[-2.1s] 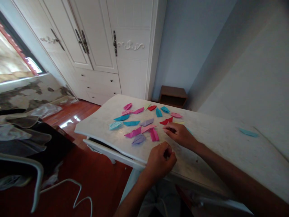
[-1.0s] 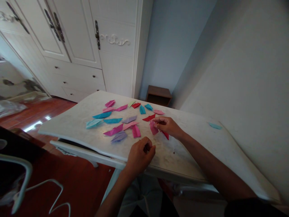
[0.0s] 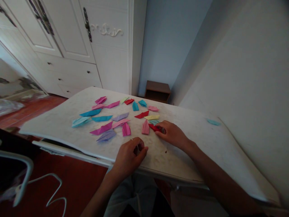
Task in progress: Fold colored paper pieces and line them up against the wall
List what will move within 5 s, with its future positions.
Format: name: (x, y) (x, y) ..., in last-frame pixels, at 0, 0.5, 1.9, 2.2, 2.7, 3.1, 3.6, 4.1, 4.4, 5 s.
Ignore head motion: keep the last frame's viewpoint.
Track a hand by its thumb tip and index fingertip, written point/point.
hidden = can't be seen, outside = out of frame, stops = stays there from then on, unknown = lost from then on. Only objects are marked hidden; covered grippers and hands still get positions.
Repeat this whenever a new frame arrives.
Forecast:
red paper boat: (156, 128) (156, 125) (206, 117) (209, 117) (200, 118) (195, 115) (197, 116) (196, 116) (200, 116) (201, 117)
left hand: (147, 148)/(143, 151) (152, 135)/(148, 137) (212, 133)/(209, 133) (207, 140)/(208, 139) (201, 144)/(202, 146) (201, 146)/(203, 149) (201, 148)/(205, 151) (202, 149)/(205, 152) (202, 149)/(205, 151) (201, 147)/(203, 149)
right hand: (157, 132)/(155, 128) (160, 126)/(157, 127) (211, 116)/(214, 117) (212, 116)/(218, 117) (209, 115)/(209, 115) (191, 121)/(191, 115) (197, 118)/(199, 113) (197, 120)/(198, 115) (201, 120)/(202, 115) (197, 115)/(192, 116)

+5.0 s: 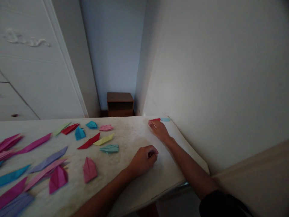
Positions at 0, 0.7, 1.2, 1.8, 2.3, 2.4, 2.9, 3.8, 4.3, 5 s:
magenta paper boat: (12, 193) (12, 193) (24, 193) outside (84, 164) (97, 161) (104, 151) (143, 122) stops
left hand: (156, 155)/(158, 156) (93, 171)/(97, 168) outside/(4, 190) outside (70, 175)/(80, 167) (84, 171)/(91, 158) (93, 157)/(94, 157) (138, 122)/(138, 123) (142, 120)/(140, 117) (143, 121)/(145, 119)
right hand: (150, 123)/(147, 124) (108, 153)/(117, 162) (94, 174)/(110, 175) (93, 177)/(109, 177) (98, 170)/(99, 169) (100, 163)/(101, 155) (108, 149)/(110, 152) (150, 122)/(151, 125) (143, 127)/(143, 130) (148, 123)/(151, 120)

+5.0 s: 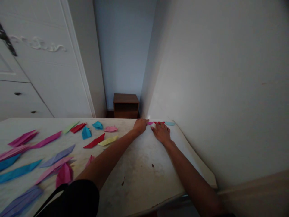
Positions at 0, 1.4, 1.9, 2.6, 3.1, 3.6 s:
red paper boat: (95, 142) (95, 142) (95, 142) (95, 142) (92, 142) (90, 154)
left hand: (147, 124)/(150, 122) (146, 123)/(149, 120) (147, 122)/(148, 118) (106, 161)/(114, 156) (85, 190)/(95, 182) (82, 185)/(91, 180)
right hand: (153, 127)/(156, 123) (162, 125)/(166, 122) (155, 122)/(155, 121) (117, 137)/(119, 139) (93, 144)/(94, 142) (94, 152)/(95, 150)

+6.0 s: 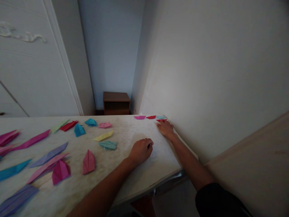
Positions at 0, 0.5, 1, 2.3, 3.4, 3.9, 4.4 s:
blue paper boat: hidden hidden hidden (2, 180) (38, 188) (106, 138) (146, 122)
left hand: (150, 146)/(153, 146) (150, 147)/(153, 147) (150, 147)/(154, 147) outside (21, 197)/(33, 187) (100, 139)/(102, 138) (139, 124)/(141, 122)

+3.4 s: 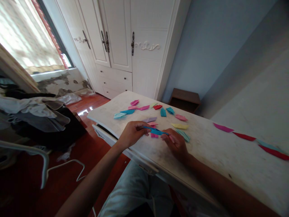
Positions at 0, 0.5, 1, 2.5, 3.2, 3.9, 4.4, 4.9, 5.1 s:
blue paper boat: (156, 131) (194, 126) (238, 136) (245, 138) (244, 137) (243, 140) stops
left hand: (152, 131)/(152, 129) (190, 125)/(190, 125) (225, 133)/(227, 132) (244, 142)/(240, 142) (242, 142)/(242, 141) (219, 139)/(227, 134) (165, 135)/(168, 134) (158, 135)/(162, 134) (157, 135)/(160, 134)
right hand: (163, 135)/(160, 135) (204, 125)/(201, 134) (252, 135)/(252, 144) (247, 145)/(242, 140) (245, 144)/(243, 139) (223, 132)/(216, 129) (167, 120)/(163, 119) (137, 111)/(132, 108) (132, 113)/(130, 111)

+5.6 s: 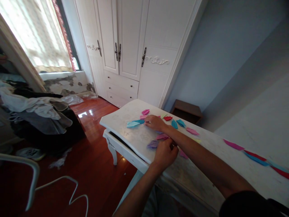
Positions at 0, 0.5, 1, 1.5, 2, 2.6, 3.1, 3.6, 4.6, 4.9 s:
blue paper boat: (140, 122) (140, 124) (147, 128) (166, 131) (206, 144) (248, 148) (233, 151) (226, 147) (227, 144) (231, 144)
left hand: (174, 148)/(177, 148) (174, 147)/(178, 146) (175, 147)/(178, 146) (175, 146)/(178, 145) (211, 144)/(205, 149) (254, 164)/(255, 163) (247, 170)/(252, 169) (252, 173)/(255, 174) (252, 175)/(258, 176) (253, 174)/(258, 176)
right hand: (145, 124)/(145, 125) (145, 125)/(143, 124) (154, 129)/(153, 127) (172, 133)/(169, 130) (219, 149)/(214, 144) (261, 153)/(261, 152) (248, 152)/(246, 149) (229, 155)/(225, 147) (225, 152)/(226, 145) (236, 149)/(230, 146)

